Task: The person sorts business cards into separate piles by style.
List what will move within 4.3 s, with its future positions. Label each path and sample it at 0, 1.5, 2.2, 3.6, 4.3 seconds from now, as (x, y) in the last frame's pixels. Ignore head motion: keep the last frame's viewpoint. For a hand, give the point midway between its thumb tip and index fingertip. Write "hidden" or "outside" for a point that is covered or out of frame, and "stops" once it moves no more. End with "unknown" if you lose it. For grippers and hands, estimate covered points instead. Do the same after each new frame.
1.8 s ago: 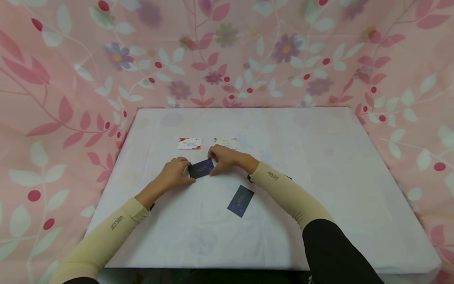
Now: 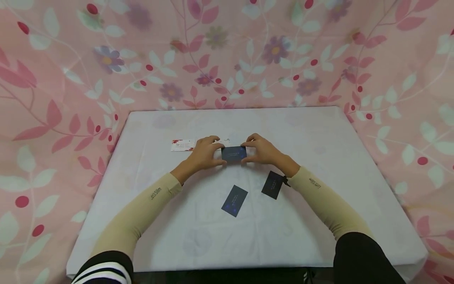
dark blue business card: (233, 154) (254, 143) stops
left hand: (224, 155) (245, 144) (245, 144) (224, 135) (169, 139)
right hand: (240, 155) (260, 144) (259, 143) (274, 140) (287, 144)

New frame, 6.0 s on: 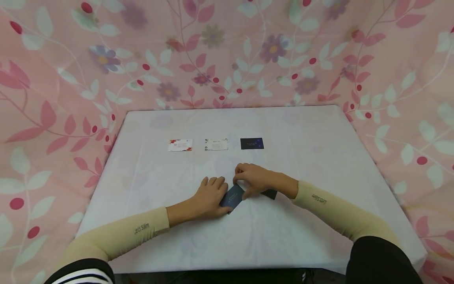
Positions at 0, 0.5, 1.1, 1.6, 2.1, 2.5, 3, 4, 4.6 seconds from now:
dark blue business card: (232, 198) (233, 194) (231, 185) (234, 178) (242, 166) (250, 148) (253, 141) stops
left hand: (228, 201) (227, 201) (222, 190) (224, 181) (232, 168) (240, 150) (244, 141) stops
right hand: (236, 193) (239, 192) (238, 185) (242, 179) (250, 167) (258, 151) (260, 141) stops

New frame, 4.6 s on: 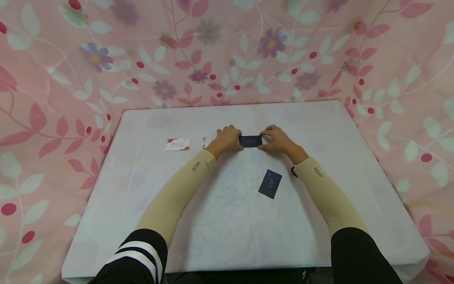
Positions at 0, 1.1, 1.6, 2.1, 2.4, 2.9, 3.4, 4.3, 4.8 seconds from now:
dark blue business card: (270, 184) (270, 184) (270, 184) (270, 184) (270, 184) (269, 184) (269, 182) (264, 179) (261, 171)
left hand: (241, 143) (191, 131) (172, 144) (214, 165) (240, 174) (267, 186) (262, 187) (253, 179) (251, 172)
right hand: (258, 141) (277, 136) (284, 144) (285, 155) (280, 165) (272, 175) (270, 181) (267, 181) (265, 172)

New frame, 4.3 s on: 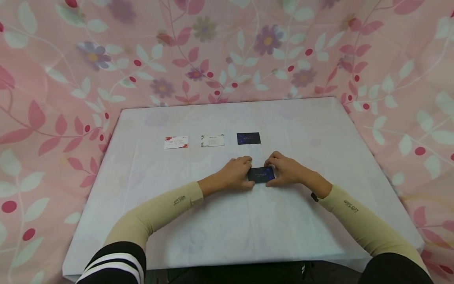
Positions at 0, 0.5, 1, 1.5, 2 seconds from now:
dark blue business card: (261, 174) (259, 167) (252, 143) (248, 134) (248, 138)
left hand: (251, 175) (249, 168) (242, 143) (239, 135) (238, 139)
right hand: (264, 178) (262, 169) (257, 144) (253, 135) (253, 137)

